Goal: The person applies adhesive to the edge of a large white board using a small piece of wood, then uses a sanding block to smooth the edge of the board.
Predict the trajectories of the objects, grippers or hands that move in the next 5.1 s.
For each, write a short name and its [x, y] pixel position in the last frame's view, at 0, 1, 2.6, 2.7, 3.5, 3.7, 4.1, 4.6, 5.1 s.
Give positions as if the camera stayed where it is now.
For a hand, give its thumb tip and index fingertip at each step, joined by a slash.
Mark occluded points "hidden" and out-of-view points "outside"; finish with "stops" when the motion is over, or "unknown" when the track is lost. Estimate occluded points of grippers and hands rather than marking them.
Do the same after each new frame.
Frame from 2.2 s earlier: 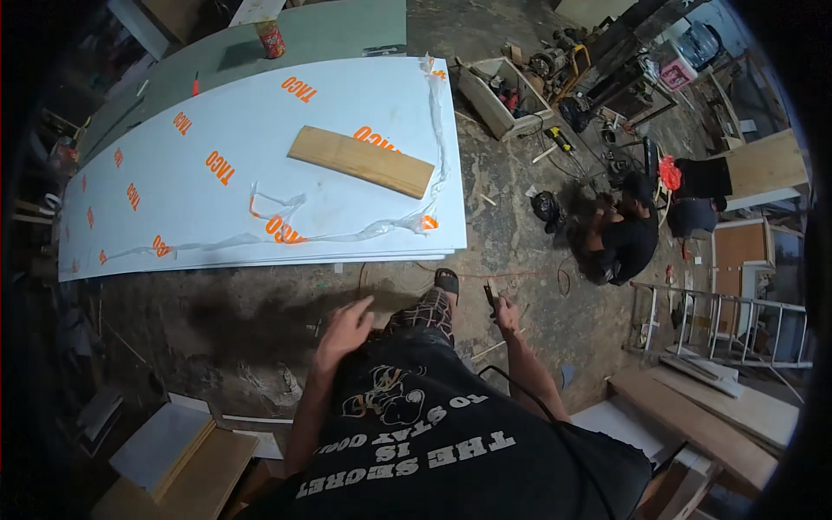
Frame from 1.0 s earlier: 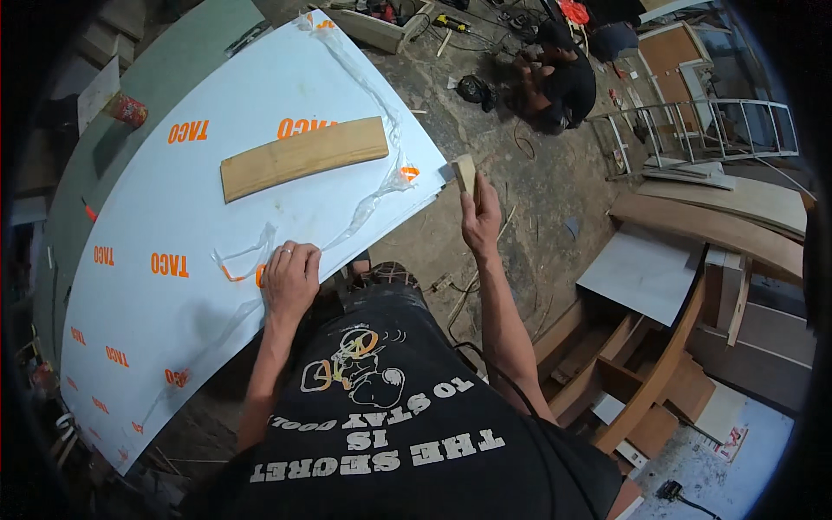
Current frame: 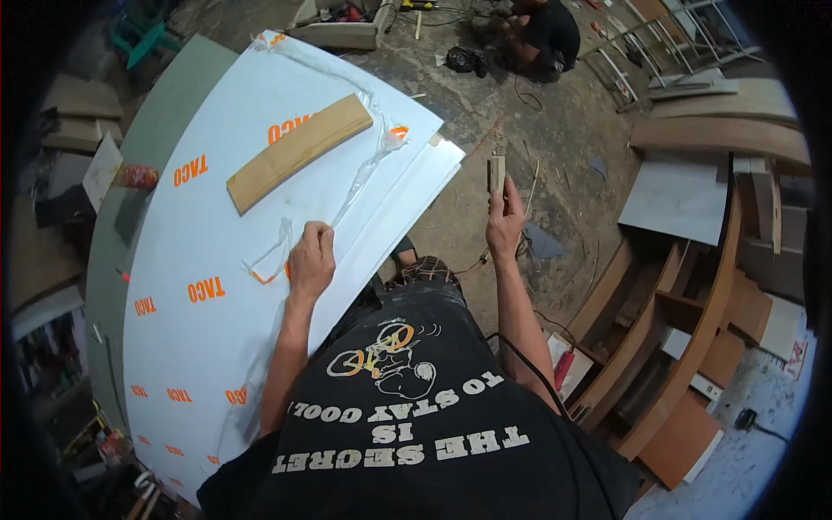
small slotted wooden block tool: [495, 179] [501, 188] [463, 127] [460, 128] [442, 137] [412, 177] [382, 190] [258, 255] [132, 237]
left hand: [328, 230]/[325, 231] [302, 213]/[305, 217] [337, 198]/[329, 201] [337, 199]/[329, 201] [333, 204]/[327, 207] [331, 204]/[327, 208] [320, 234]/[317, 234] [245, 256]/[254, 250] [124, 238]/[129, 239]
right hand: [495, 192]/[507, 178] [500, 200]/[508, 190] [464, 140]/[470, 126] [463, 139]/[470, 124] [449, 163]/[460, 133] [429, 197]/[428, 164] [390, 192]/[374, 184] [263, 241]/[266, 245] [267, 229]/[270, 228]

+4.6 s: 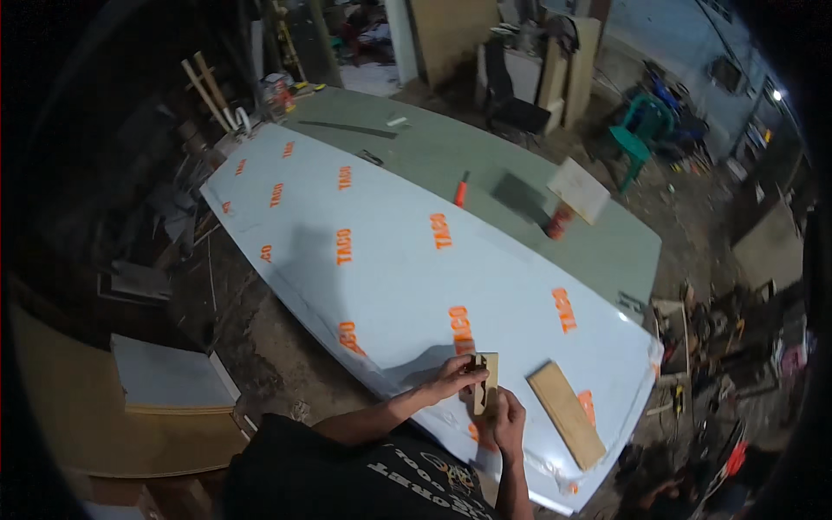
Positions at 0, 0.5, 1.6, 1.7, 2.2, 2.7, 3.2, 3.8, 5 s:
small slotted wooden block tool: [485, 383] [485, 203] [491, 201] stops
orange utility knife: [462, 191] [462, 191] [474, 252] [491, 331] [527, 477] [528, 508] [504, 511] [513, 507] outside
left hand: [485, 371]/[485, 372] [484, 192]/[480, 195] [486, 236]/[486, 234] [506, 320]/[508, 311] [535, 471]/[531, 470] [551, 507]/[548, 504] [531, 508]/[525, 503] [532, 502]/[531, 498] [537, 478]/[548, 477]
right hand: [501, 395]/[493, 389] [507, 391]/[505, 387] [494, 373]/[513, 365] [495, 366]/[521, 358] [518, 479]/[524, 467] [535, 512]/[526, 497] [517, 511]/[512, 501] [516, 516]/[518, 502] outside

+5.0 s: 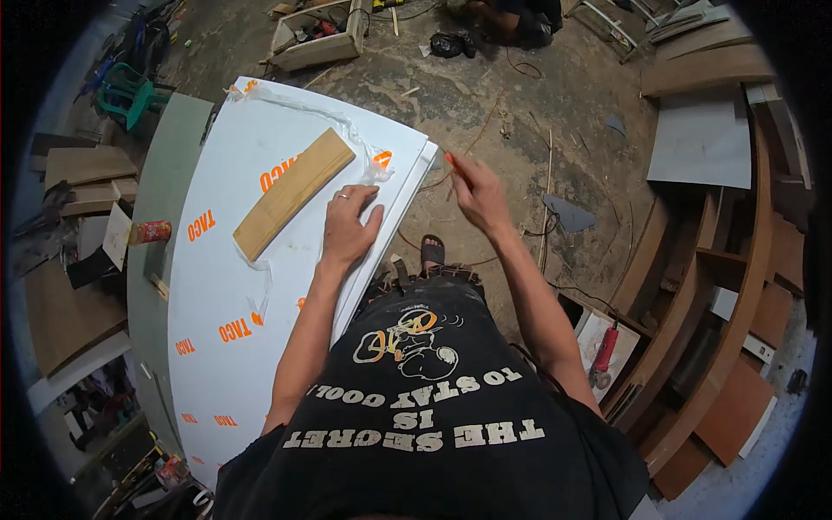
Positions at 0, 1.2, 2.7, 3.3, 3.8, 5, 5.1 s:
orange utility knife: [451, 161] [439, 148] [405, 218] [396, 235] [404, 219] [385, 278] [397, 239]
left hand: [378, 208]/[376, 193] [372, 211]/[373, 203] [316, 201]/[324, 189] [315, 195]/[323, 184] [318, 196]/[326, 185] [291, 252]/[293, 244] [289, 250]/[290, 239]
right hand: [457, 174]/[455, 152] [455, 163]/[440, 145] [429, 235]/[405, 214] [423, 252]/[397, 226] [427, 239]/[408, 211] [406, 297]/[383, 277] [406, 263]/[394, 234]

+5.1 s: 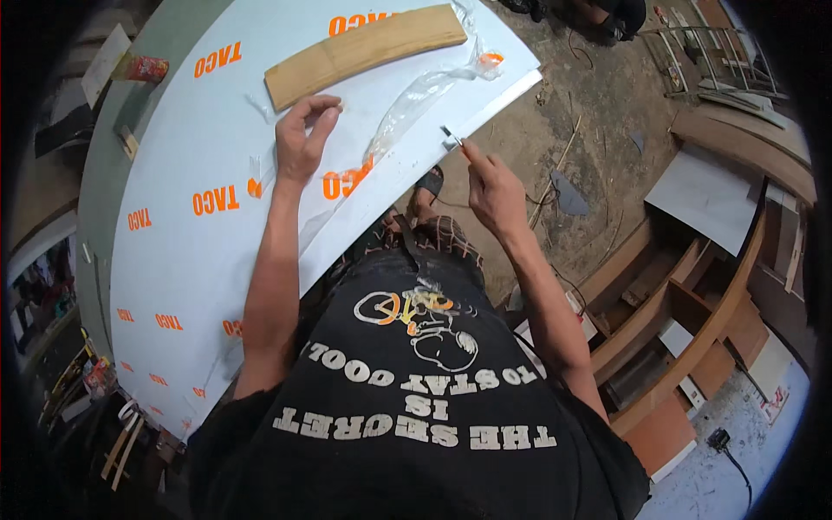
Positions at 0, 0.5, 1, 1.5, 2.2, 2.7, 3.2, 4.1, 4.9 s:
orange utility knife: [464, 147] [408, 200] [427, 174] [394, 203] [385, 208] [400, 202] [386, 211] [427, 180] [402, 198]
left hand: [331, 113]/[334, 103] [326, 108]/[334, 100] [324, 105]/[332, 98] [320, 99]/[329, 91] unknown
right hand: [463, 175]/[464, 140] [417, 227]/[415, 195] [436, 209]/[429, 171] [411, 236]/[400, 202] [403, 236]/[390, 204] [415, 234]/[403, 203] [404, 239]/[388, 213] [433, 194]/[433, 174] [412, 222]/[406, 193]

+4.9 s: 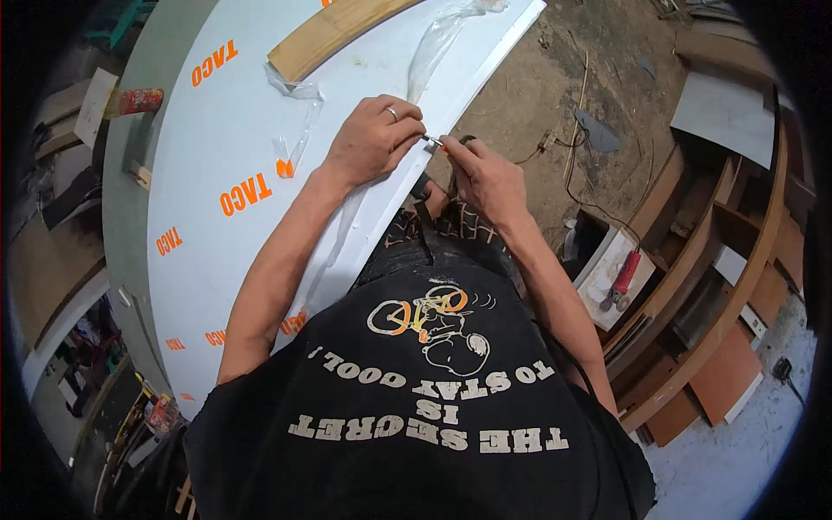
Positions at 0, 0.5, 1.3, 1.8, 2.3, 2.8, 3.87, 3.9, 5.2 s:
orange utility knife: [443, 146] [427, 170] [422, 176] [423, 171] [422, 172] [435, 151] [428, 159] [431, 153] [417, 177]
left hand: [414, 141]/[418, 132] [397, 165]/[402, 157] [394, 168]/[399, 160] [395, 163]/[400, 155] [394, 160]/[401, 153] [399, 146]/[407, 138] [396, 151]/[404, 144] [399, 143]/[407, 136] [377, 165]/[385, 159]
right hand: [459, 170]/[446, 140] [443, 193]/[429, 165] [440, 196]/[424, 170] [437, 196]/[426, 168] [442, 191]/[427, 163] [446, 176]/[435, 145] [439, 186]/[428, 157] [443, 178]/[433, 148] [428, 196]/[424, 171]

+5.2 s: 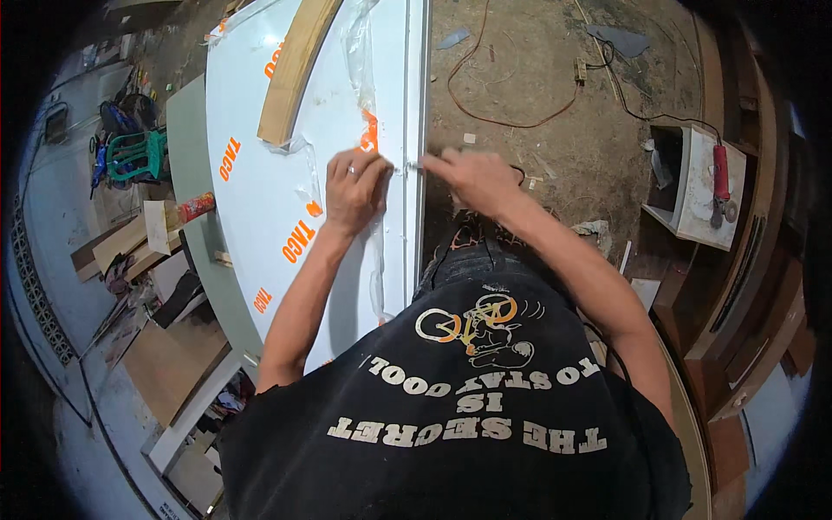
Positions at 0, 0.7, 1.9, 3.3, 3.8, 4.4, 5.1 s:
orange utility knife: [421, 165] [513, 123] [230, 56] [201, 147] stops
left hand: [384, 172]/[385, 165] [390, 133]/[391, 129] [296, 188]/[280, 197] [414, 72]/[429, 115] outside/[432, 44] outside outside
right hand: [448, 177]/[428, 156] [516, 136]/[503, 148] [260, 45]/[258, 49] outside outside outside outside

